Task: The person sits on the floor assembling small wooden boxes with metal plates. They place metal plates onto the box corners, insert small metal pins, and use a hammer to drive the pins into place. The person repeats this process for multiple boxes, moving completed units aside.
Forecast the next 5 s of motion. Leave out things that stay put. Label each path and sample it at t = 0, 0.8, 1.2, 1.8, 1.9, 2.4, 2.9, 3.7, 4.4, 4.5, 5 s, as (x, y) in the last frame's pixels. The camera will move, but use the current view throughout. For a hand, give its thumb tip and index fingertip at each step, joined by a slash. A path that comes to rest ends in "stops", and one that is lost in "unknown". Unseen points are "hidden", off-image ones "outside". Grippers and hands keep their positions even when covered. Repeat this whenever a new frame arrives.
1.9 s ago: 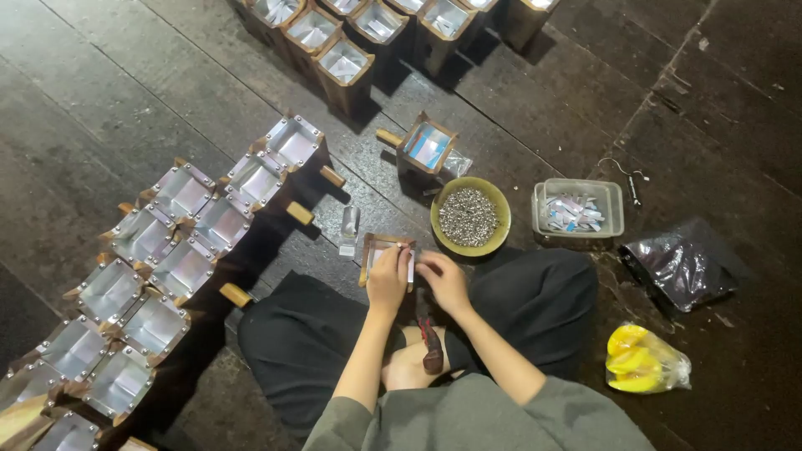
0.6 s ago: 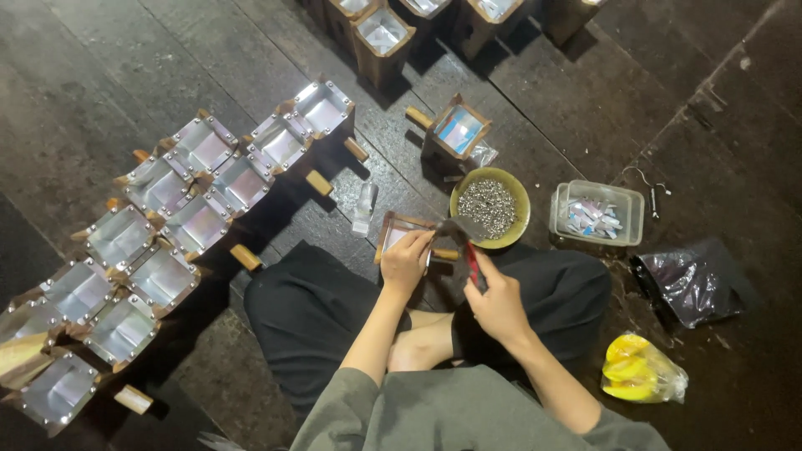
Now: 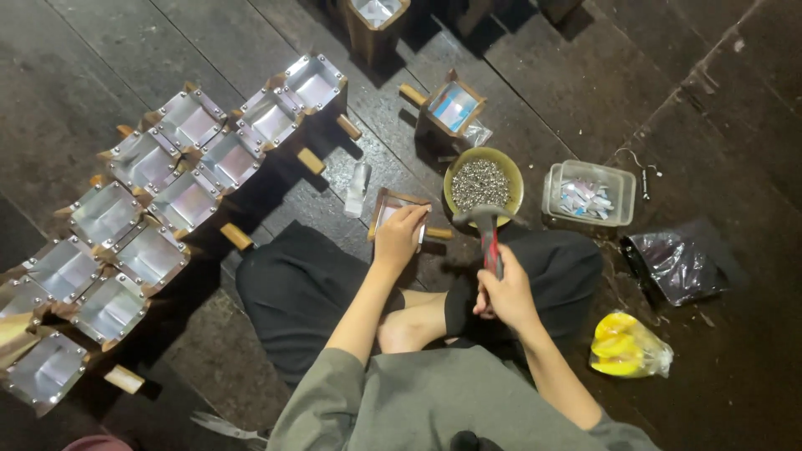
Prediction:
claw hammer with red and black handle: (490, 247) (429, 303) (429, 303) (429, 303) (429, 303) (429, 303) (429, 303) (432, 296) (514, 234) (488, 240) (464, 243)
small metal strip: (422, 231) (407, 208) (406, 205) hidden hidden hidden hidden hidden hidden hidden hidden
left hand: (424, 218)/(430, 207) (421, 225)/(401, 203) (419, 219)/(400, 201) stops
right hand: (480, 275)/(483, 248) (424, 218)/(421, 209) (465, 183)/(456, 190) (499, 170)/(501, 173) (504, 170)/(503, 170) (444, 201)/(444, 202) (424, 213)/(426, 215) (427, 291)/(442, 299) (499, 258)/(515, 219) (475, 259)/(480, 235) (461, 262)/(464, 246)

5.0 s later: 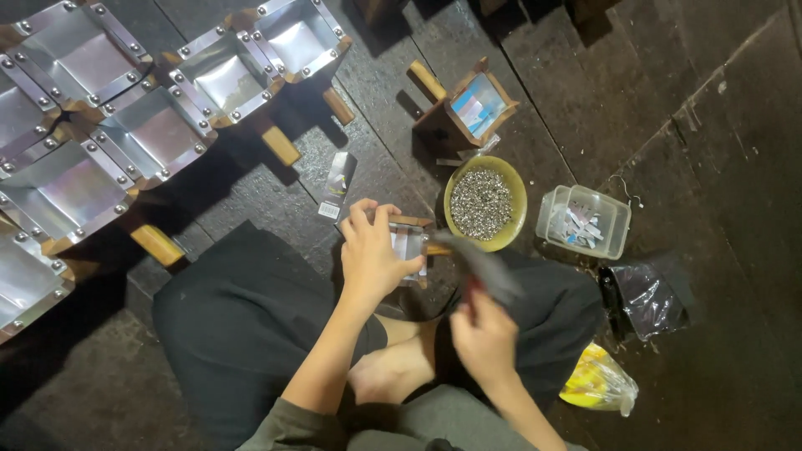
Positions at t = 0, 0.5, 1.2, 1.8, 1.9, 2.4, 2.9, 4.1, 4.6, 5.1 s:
wooden box with metal lining and peg: (405, 251) (405, 250) (394, 239) (400, 227) (400, 227) (405, 223) stops
claw hammer with red and black handle: (474, 288) (463, 294) (408, 336) (406, 356) (406, 356) (399, 328) (401, 321) (441, 252) (423, 326) (404, 338)
left hand: (417, 263)/(394, 212) (418, 265)/(393, 213) (381, 206)/(382, 192) (437, 255)/(463, 228) (463, 282)/(472, 249) (360, 211)/(361, 200) (365, 211)/(364, 201) (369, 213)/(374, 203) (377, 215)/(380, 190) (383, 200)/(381, 204)
right hand: (465, 310)/(470, 289) (456, 313)/(464, 286) (408, 332)/(403, 332) (481, 268)/(469, 248) (474, 261)/(463, 241) (409, 302)/(417, 305) (399, 335)/(413, 333) (441, 288)/(448, 244) (424, 326)/(417, 329) (473, 226)/(473, 222)

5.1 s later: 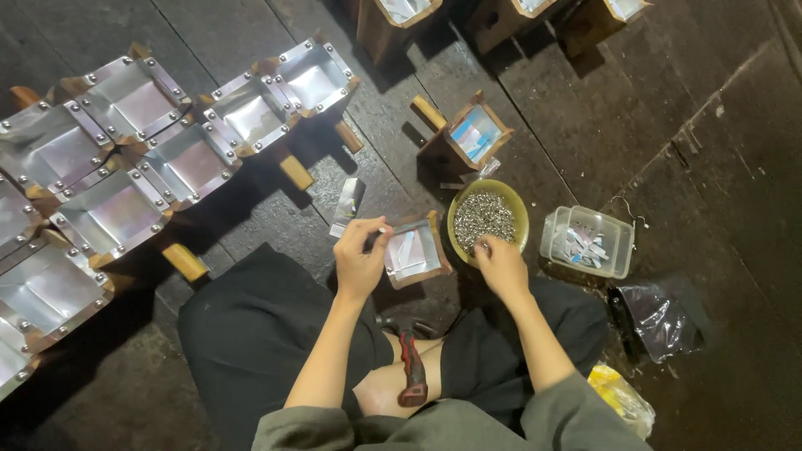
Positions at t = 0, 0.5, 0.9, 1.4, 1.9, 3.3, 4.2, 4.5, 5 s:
claw hammer with red and black handle: (411, 360) (411, 360) (411, 360) (411, 360) (411, 360) (481, 294) (451, 286) (439, 276) (450, 348)
left hand: (392, 228)/(389, 232) (337, 220)/(355, 230) (388, 249)/(370, 226) (389, 249)/(366, 232) (390, 247)/(368, 228) (384, 241)/(376, 211) (407, 277)/(370, 214) (408, 275)/(372, 213) (415, 286)/(379, 235)
right hand: (477, 250)/(477, 246) (492, 233)/(494, 232) (485, 231)/(487, 226) (393, 237)/(392, 239) (391, 236)/(395, 239) (461, 321)/(472, 278) (439, 306)/(449, 275) (434, 306)/(435, 269) (451, 346)/(441, 344)

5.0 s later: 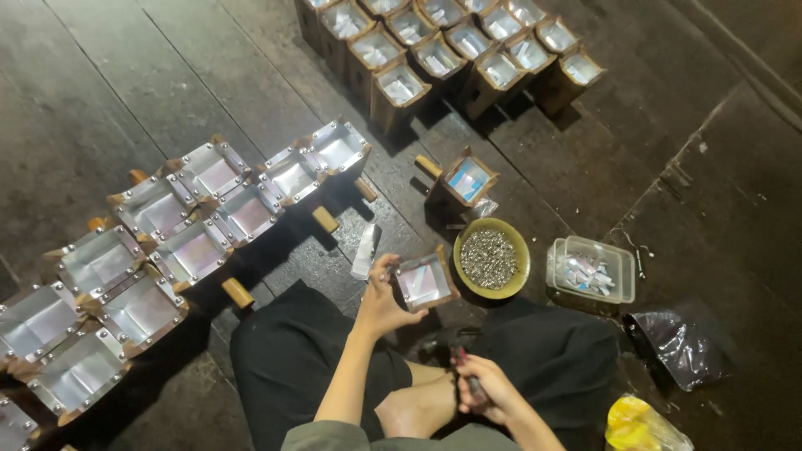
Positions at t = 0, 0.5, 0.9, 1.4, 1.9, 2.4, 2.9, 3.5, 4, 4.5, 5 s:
wooden box with metal lining and peg: (424, 282) (412, 297) (419, 295) (423, 288) (419, 287) (416, 292) (416, 292) (416, 292) (416, 292) (421, 300) (419, 300)
small metal strip: hidden hidden hidden hidden hidden hidden (365, 353) (416, 378) (419, 364) (438, 323) (442, 320)
left hand: (423, 310)/(387, 266) (416, 327)/(378, 280) (411, 305)/(387, 294) (411, 285)/(413, 278) (410, 289)/(410, 277) (395, 330)/(381, 330) (377, 357)/(354, 357) (413, 387)/(400, 376) (418, 374)/(400, 363) (432, 345)/(420, 334) (439, 333)/(428, 335)
right hand: (464, 367)/(455, 366) (570, 325)/(578, 312) (589, 330)/(582, 336) (587, 357)/(572, 366) (589, 354)/(579, 358) (591, 356)/(580, 349) (594, 360)/(578, 362) (441, 378)/(434, 370) (439, 366)/(432, 354) (450, 323)/(450, 315) (449, 324)/(447, 316)

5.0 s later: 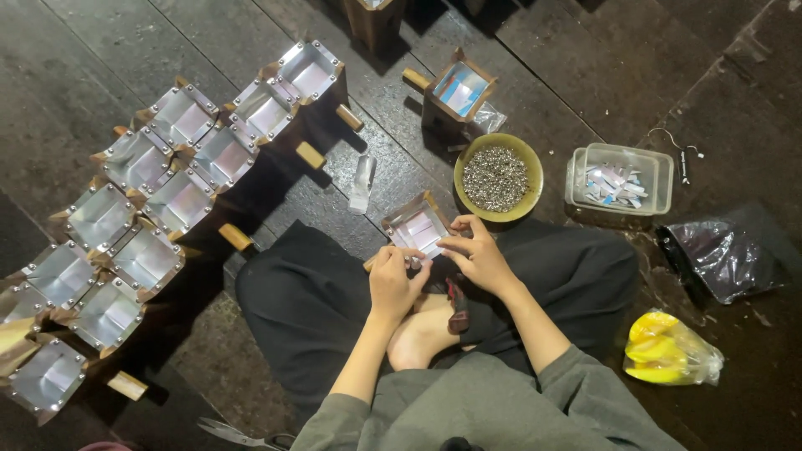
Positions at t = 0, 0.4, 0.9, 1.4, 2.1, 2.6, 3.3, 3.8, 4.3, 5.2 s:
wooden box with metal lining and peg: (419, 231) (416, 229) (407, 224) (410, 222) (406, 223) (403, 221) (402, 217) (404, 219) (405, 215) (418, 221)
claw hammer with red and black handle: (456, 304) (456, 304) (456, 304) (456, 304) (456, 304) (456, 304) (511, 229) (477, 231) (499, 242) (430, 307)
small metal strip: (432, 249) (434, 252) (414, 249) (430, 235) (440, 221) (436, 228) (433, 231) (432, 231) (431, 229) (420, 208)
left hand: (427, 262)/(414, 265) (431, 263)/(416, 265) (429, 258)/(416, 259) (408, 222)/(412, 226) (440, 202)/(437, 196) (436, 207)/(431, 200) (430, 215)/(433, 208) (428, 218)/(432, 211) (424, 216)/(430, 207) (434, 221)/(420, 202)
right hand: (443, 253)/(440, 245) (437, 258)/(445, 224) (426, 242)/(444, 216) (431, 237)/(442, 208) (435, 226)/(439, 195) (439, 234)/(446, 239) (498, 249)/(503, 213) (473, 252)/(473, 212) (485, 269)/(493, 220) (439, 221)/(446, 198)

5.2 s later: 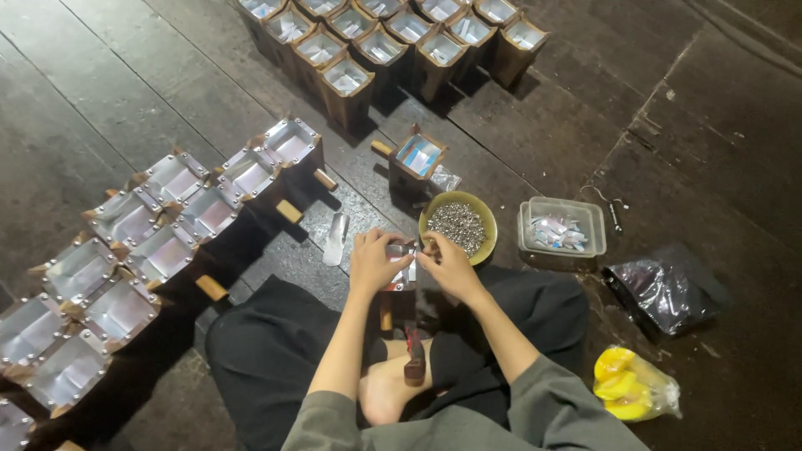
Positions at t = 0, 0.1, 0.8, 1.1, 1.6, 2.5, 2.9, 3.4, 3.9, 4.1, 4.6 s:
claw hammer with red and black handle: (414, 351) (414, 351) (414, 351) (414, 351) (414, 351) (414, 351) (417, 331) (471, 241) (452, 243) (433, 270) (442, 269)
right hand: (418, 258)/(424, 239) (413, 248)/(413, 240) (471, 223)/(471, 220) (474, 215)/(474, 214) (421, 242)/(419, 240) (438, 236)/(435, 249) (402, 337)/(425, 333) (465, 263)/(476, 228) (444, 263)/(451, 229) (433, 290)/(429, 261) (438, 291)/(445, 259)

